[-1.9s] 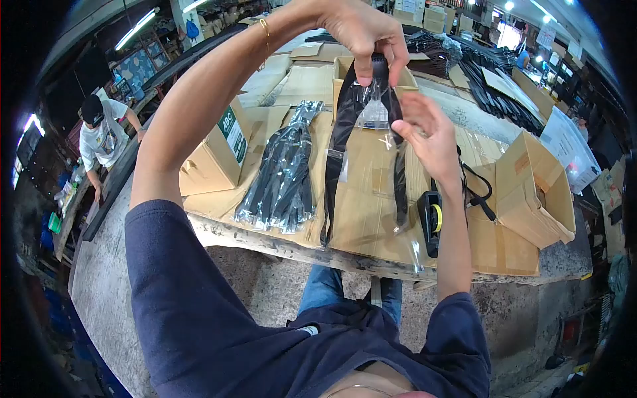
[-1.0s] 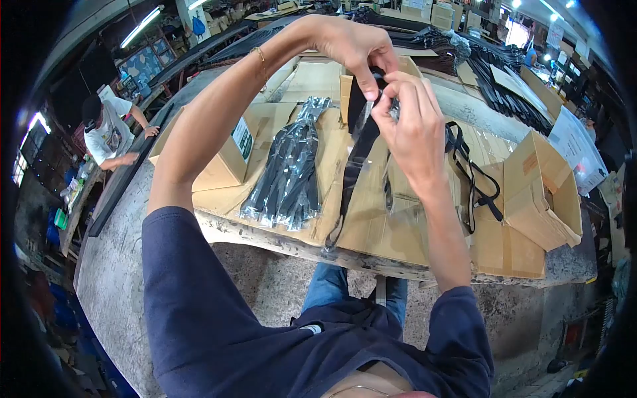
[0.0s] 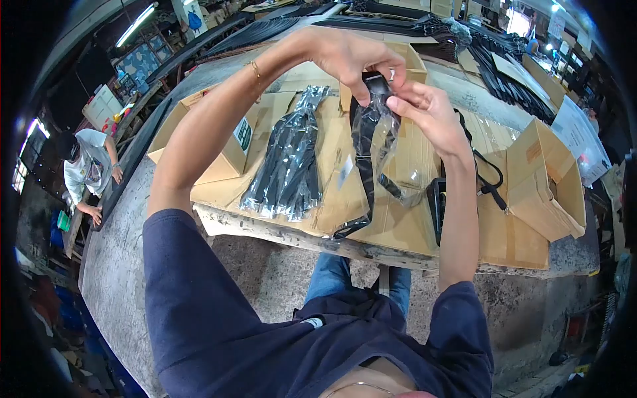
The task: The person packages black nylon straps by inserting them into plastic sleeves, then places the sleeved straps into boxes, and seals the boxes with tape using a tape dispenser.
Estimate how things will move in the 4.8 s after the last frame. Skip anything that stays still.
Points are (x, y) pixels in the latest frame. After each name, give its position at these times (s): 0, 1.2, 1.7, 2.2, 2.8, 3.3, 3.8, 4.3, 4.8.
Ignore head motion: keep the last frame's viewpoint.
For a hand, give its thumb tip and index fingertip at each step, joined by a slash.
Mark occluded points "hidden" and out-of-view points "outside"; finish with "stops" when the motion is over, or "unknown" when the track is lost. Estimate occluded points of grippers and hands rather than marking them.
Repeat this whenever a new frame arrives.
black Y-shaped strap with clear sleeves and white tag: (372, 119) (385, 119) (385, 119) (381, 119) (365, 141) (363, 248) (358, 271) (362, 267) (361, 266)
left hand: (362, 106)/(392, 91) (386, 100)/(388, 96) (382, 102)/(384, 96) (381, 92)/(390, 74) (359, 129)/(354, 121) (333, 245)/(327, 242) (336, 295)/(331, 297) (344, 286)/(337, 290) (342, 286)/(337, 290)
right hand: (388, 104)/(385, 91) (396, 96)/(403, 93) (395, 104)/(397, 96) (391, 110)/(394, 105) (371, 132)/(384, 111) (374, 235)/(376, 209) (452, 227)/(451, 229) (455, 225)/(453, 226) (454, 243)/(452, 232)

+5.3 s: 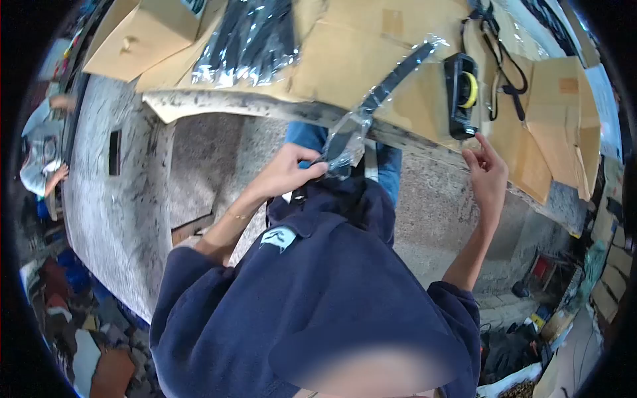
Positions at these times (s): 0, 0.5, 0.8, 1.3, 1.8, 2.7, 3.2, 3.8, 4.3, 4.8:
black Y-shaped strap with clear sleeves and white tag: (346, 141) (334, 121) (325, 124) (321, 122) (322, 123) (319, 119) (322, 9) outside outside (372, 10)
left hand: (324, 168)/(313, 174) (313, 145)/(303, 150) (309, 136)/(307, 136) (314, 128)/(302, 137) (312, 132)/(306, 138) (311, 127)/(309, 130) outside outside outside (413, 50)/(409, 22)
right hand: (465, 154)/(469, 137) (401, 128)/(398, 124) (338, 131)/(333, 122) (329, 125)/(335, 91) (329, 126)/(333, 92) (327, 137)/(325, 111) (346, 2)/outside (400, 39)/(399, 38) (410, 106)/(407, 105) (412, 157)/(421, 141)

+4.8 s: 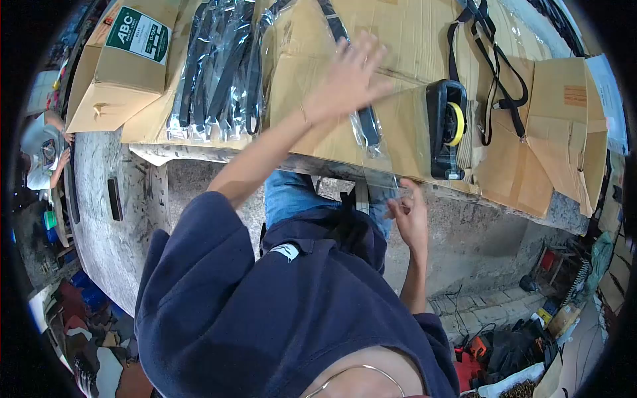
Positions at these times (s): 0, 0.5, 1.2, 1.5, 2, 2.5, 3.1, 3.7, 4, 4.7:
black Y-shaped strap with clear sleeves and white tag: (338, 35) (359, 88) (354, 62) (358, 63) (363, 75) (354, 71) (337, 61) (335, 57) (335, 55) outside
left hand: (387, 84)/(381, 48) (368, 176)/(380, 144) (370, 126)/(370, 116) (372, 129)/(372, 117) (372, 128)/(372, 118) (371, 129)/(370, 118) (368, 129)/(368, 118) (366, 129)/(366, 118) (368, 130)/(367, 118) (286, 133)/(256, 115)
right hand: (390, 203)/(402, 183) (400, 201)/(396, 184) (465, 165)/(466, 164) (459, 159)/(455, 158) (457, 187)/(457, 171) (430, 172)/(432, 159) (371, 88)/(369, 91) (362, 93)/(362, 91) (361, 92)/(365, 87) (366, 86)/(373, 82)

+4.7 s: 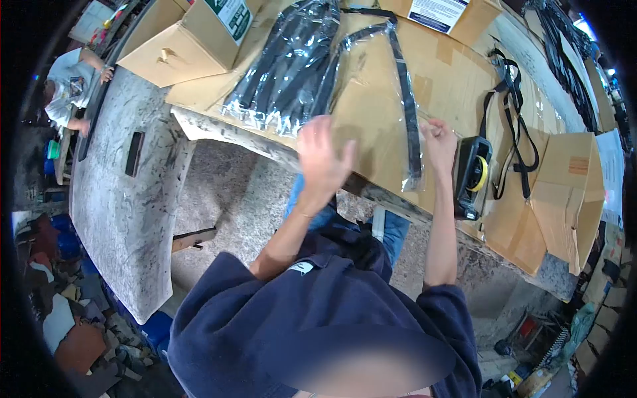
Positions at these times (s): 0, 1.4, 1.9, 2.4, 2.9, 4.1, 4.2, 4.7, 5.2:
black Y-shaped strap with clear sleeves and white tag: (388, 35) (433, 9) (411, 46) (412, 63) (416, 63) (408, 59) (410, 66) (411, 57) (396, 79)
left hand: (351, 143)/(333, 119) (386, 87)/(390, 88) (374, 100)/(366, 89) (419, 56)/(422, 48) (423, 54)/(428, 43) (418, 45)/(404, 42) (414, 58)/(404, 56) (424, 36)/(420, 30) (422, 56)/(422, 38)
right hand: (417, 127)/(422, 125) outside (442, 38)/(448, 37) (406, 105)/(415, 93) (358, 124)/(371, 106) (397, 88)/(408, 82) (399, 80)/(410, 72) (398, 105)/(395, 108) (410, 97)/(420, 87)

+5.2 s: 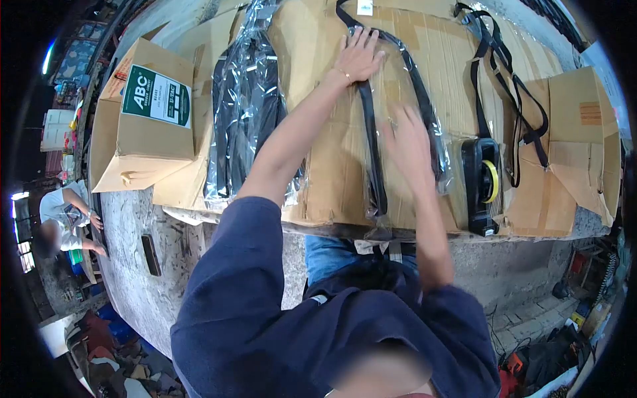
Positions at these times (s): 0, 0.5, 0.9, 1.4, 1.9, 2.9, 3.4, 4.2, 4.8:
black Y-shaped strap with clear sleeves and white tag: (365, 92) (364, 97) (365, 138) (365, 129) (365, 129) (365, 146) (365, 140) (366, 119) (369, 118)
left hand: (382, 54)/(374, 31) (385, 48)/(371, 27) (400, 75)/(398, 48) (411, 216)/(421, 187) (351, 218)/(353, 206) (356, 241)/(356, 232) (370, 217)/(385, 218) (369, 211)/(371, 194) (370, 209)/(372, 193)
right hand: (385, 124)/(393, 105) (360, 215)/(369, 179) (362, 243)/(373, 209) (376, 251)/(387, 250) (378, 254)/(384, 255) (386, 250)/(378, 238) (377, 272)/(376, 269) (377, 180)/(383, 172) (461, 230)/(466, 222)

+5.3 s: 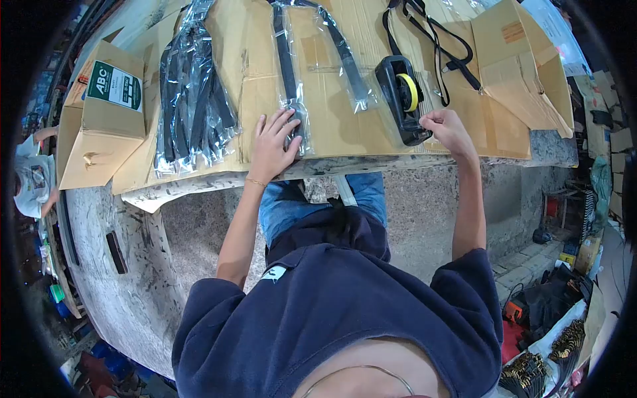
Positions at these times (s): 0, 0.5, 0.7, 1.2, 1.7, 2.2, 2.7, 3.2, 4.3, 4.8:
right hand: (422, 122)/(422, 127) (430, 138)/(432, 130) (428, 144)/(426, 131) (430, 143)/(424, 130) (373, 127)/(376, 117) (300, 93)/(308, 97) (293, 94)/(299, 96) (293, 98)/(302, 92) (297, 94)/(305, 94) (379, 199)/(376, 191)

